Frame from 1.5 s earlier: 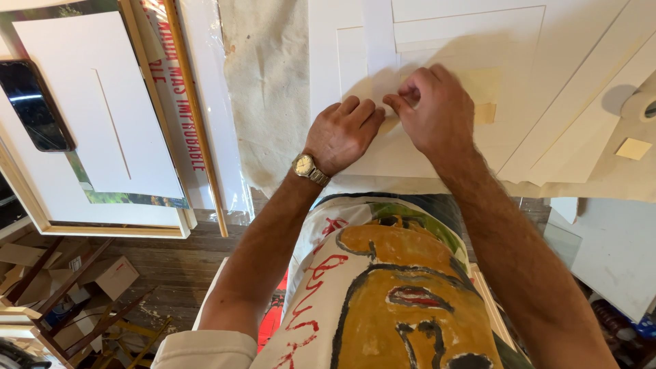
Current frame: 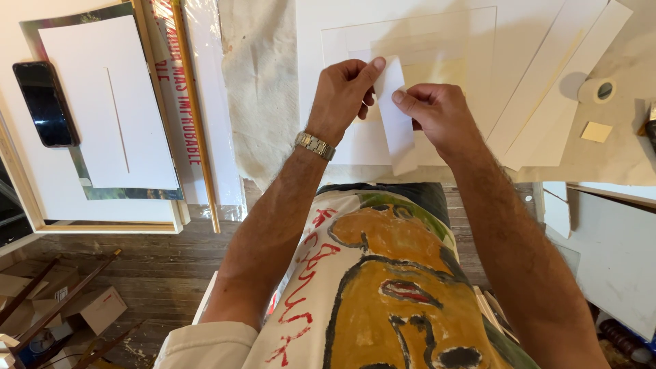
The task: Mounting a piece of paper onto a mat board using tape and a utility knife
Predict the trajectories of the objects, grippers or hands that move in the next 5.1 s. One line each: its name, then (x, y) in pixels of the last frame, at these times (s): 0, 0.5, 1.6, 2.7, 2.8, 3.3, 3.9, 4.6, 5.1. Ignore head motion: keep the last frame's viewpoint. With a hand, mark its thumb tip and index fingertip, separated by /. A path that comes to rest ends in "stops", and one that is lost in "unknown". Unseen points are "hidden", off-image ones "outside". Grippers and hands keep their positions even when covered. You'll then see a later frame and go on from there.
white paper strip: (396, 115) (398, 115) (404, 117) (411, 150) (408, 148) (398, 149) (409, 135) (509, 143) (566, 163)
left hand: (383, 60)/(367, 90) (390, 104)/(387, 118) (396, 117)/(395, 124) (388, 128)/(407, 113) (393, 125)/(398, 114) (401, 123)/(401, 116) (403, 88)/(401, 96) (514, 138)/(512, 122) (583, 157)/(575, 138)
right hand: (393, 95)/(401, 115) (398, 93)/(397, 102) (405, 96)/(403, 106) (415, 125)/(416, 112) (416, 124)/(421, 109) (404, 137)/(407, 138) (414, 151)/(416, 151) (643, 160)/outside outside

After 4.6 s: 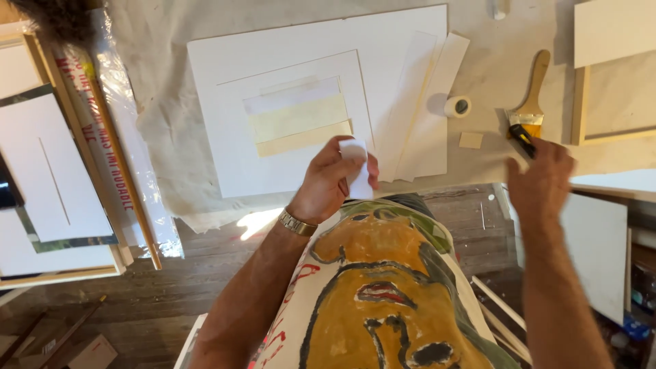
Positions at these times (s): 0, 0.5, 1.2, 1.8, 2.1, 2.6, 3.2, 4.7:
white paper strip: (357, 167) (392, 180) (336, 173) (320, 166) (322, 165) (322, 172) (324, 191) (327, 222)
black and yellow utility knife: (526, 141) (512, 163) (425, 191) (406, 184) (407, 186) (402, 189) (393, 198) (468, 154)
left hand: (359, 162)/(356, 150) (402, 174)/(397, 159) (346, 175)/(342, 158) (330, 168)/(326, 152) (332, 167)/(326, 158) (333, 172)/(340, 173) (338, 185)/(340, 191) (338, 222)/(343, 220)
right hand: (510, 161)/(535, 140) (538, 181)/(525, 178) (457, 204)/(453, 199) (440, 199)/(436, 192) (439, 199)/(437, 196) (431, 200)/(424, 195) (427, 206)/(421, 209) (473, 211)/(478, 203)

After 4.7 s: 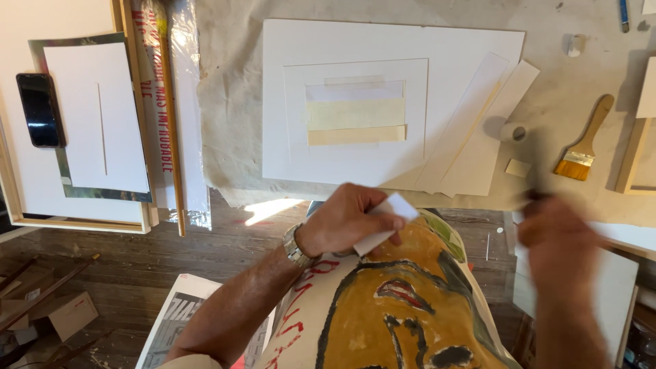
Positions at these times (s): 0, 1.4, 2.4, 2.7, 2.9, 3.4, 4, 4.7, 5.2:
white paper strip: (387, 219) (384, 192) (392, 174) (395, 173) (407, 178) (411, 177) (422, 165) (422, 164) (434, 167)
small white paper scrap: hidden hidden hidden hidden hidden hidden (384, 202) (343, 100) (414, 133)
black and yellow utility knife: (537, 179) (465, 241) (472, 225) (465, 227) (461, 222) (464, 194) (472, 196) (483, 199) (479, 205)
left hand: (403, 221)/(402, 220) (400, 194)/(402, 195) (405, 167)/(405, 177) (410, 168)/(409, 176) (422, 174)/(382, 189) (391, 184)/(418, 198) (391, 201)/(400, 196) (358, 133)/(378, 112) (439, 176)/(442, 168)
right hand: (524, 236)/(532, 230) (493, 258)/(488, 246) (492, 242)/(499, 223) (485, 238)/(489, 221) (477, 230)/(480, 214) (469, 216)/(470, 197) (462, 216)/(482, 204) (472, 216)/(500, 203) (466, 225)/(490, 210)

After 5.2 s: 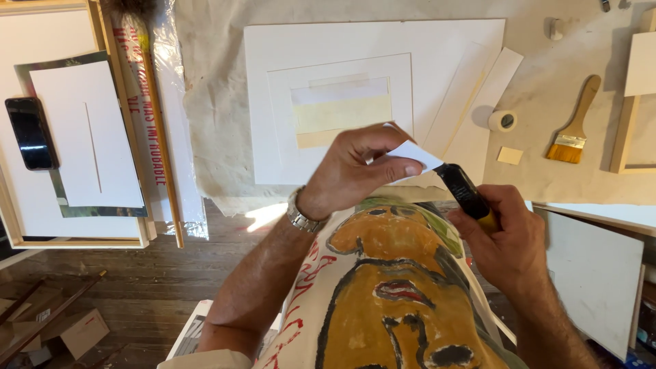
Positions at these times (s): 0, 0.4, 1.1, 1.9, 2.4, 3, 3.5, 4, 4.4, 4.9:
white paper strip: (412, 159) (397, 165) (385, 189) (365, 207) (374, 206) (375, 207) (378, 209) (377, 214) (382, 216) (391, 206)
small white paper scrap: (390, 126) (369, 137) (362, 160) (341, 183) (350, 178) (353, 178) (357, 184) (360, 184) (363, 184) (368, 180)
black and yellow utility knife: (466, 194) (460, 195) (456, 206) (460, 208) (463, 210) (474, 222) (469, 217) (470, 219) (460, 222) (447, 219)
left hand: (417, 168)/(420, 159) (401, 167)/(390, 176) (395, 190)/(356, 198) (373, 212)/(363, 218) (381, 208)/(369, 213) (383, 204)/(366, 215) (385, 210)/(374, 217) (387, 222)/(373, 222) (391, 225)/(367, 227) (400, 212)/(371, 219)
right hand: (454, 214)/(478, 198) (461, 216)/(472, 200) (460, 226)/(471, 212) unknown

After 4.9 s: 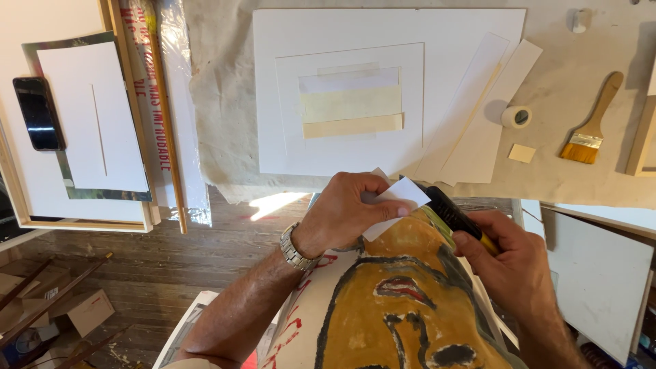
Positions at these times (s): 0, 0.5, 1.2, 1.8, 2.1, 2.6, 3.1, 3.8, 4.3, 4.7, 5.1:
white paper strip: (400, 202) (407, 173) (473, 142) (339, 120) (319, 102) (317, 98) (382, 87) (392, 98) stops
small white paper scrap: (378, 174) hidden hidden (254, 116) (289, 139) (307, 150) (305, 152) (278, 98) (333, 60) (380, 27) outside
black and yellow utility knife: (456, 217) (591, 149) (569, 154) stops
roll of white tape: (516, 117) (516, 117) (516, 117) (516, 117) (516, 117) (516, 117) (516, 117) (516, 117) (516, 117) (498, 123) (452, 143)
left hand: (409, 208)/(379, 214) (409, 163)/(388, 183) (468, 148)/(456, 166) (259, 112)/(242, 91) (273, 137)/(282, 121) (288, 138)/(302, 122) (295, 148)/(301, 121) (295, 76)/(289, 84) (467, 31)/(462, 31) (511, 134)/(497, 103) (467, 153)/(474, 121)
right hand: (459, 236)/(458, 224) (580, 173)/(594, 164) (491, 119)/(493, 116) (334, 102)/(334, 93) (306, 85)/(307, 82) (305, 82)/(302, 78) (384, 62)/(381, 54) (403, 73)/(408, 60) (524, 138)/(536, 130) (510, 126)/(513, 130) (477, 157)/(511, 116)

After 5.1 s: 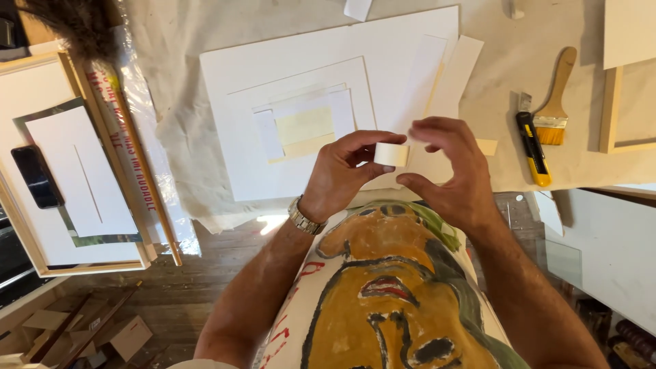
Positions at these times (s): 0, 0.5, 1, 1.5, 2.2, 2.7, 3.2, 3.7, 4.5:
roll of white tape: (391, 155) (348, 172) (337, 184) (341, 185) (341, 182) (341, 178) (338, 174) (340, 177) (341, 179)
left hand: (395, 168)/(395, 136) (333, 188)/(331, 159) (322, 208)/(311, 173) (325, 206)/(315, 181) (329, 202)/(318, 176) (323, 196)/(312, 171) (312, 181)/(312, 158) (315, 183)/(320, 162) (316, 180)/(323, 163)
right hand: (397, 173)/(420, 130) (346, 187)/(348, 160) (338, 200)/(341, 175) (337, 206)/(337, 173) (341, 198)/(340, 171) (336, 196)/(337, 166) (339, 195)/(343, 164) (341, 185)/(341, 179) (345, 188)/(346, 187)

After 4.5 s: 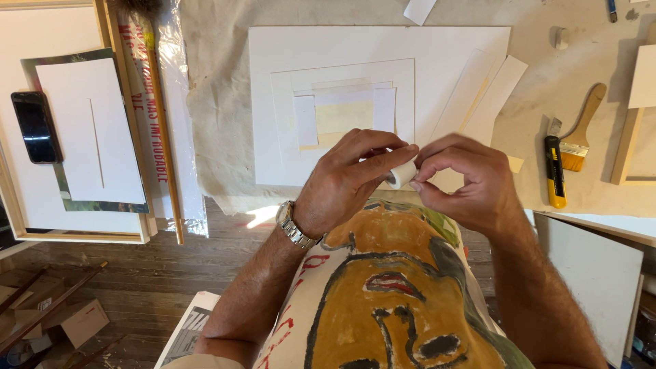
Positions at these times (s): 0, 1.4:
left hand: (395, 166)/(412, 150) (407, 174)/(399, 137)
right hand: (416, 179)/(421, 178) (414, 159)/(436, 167)

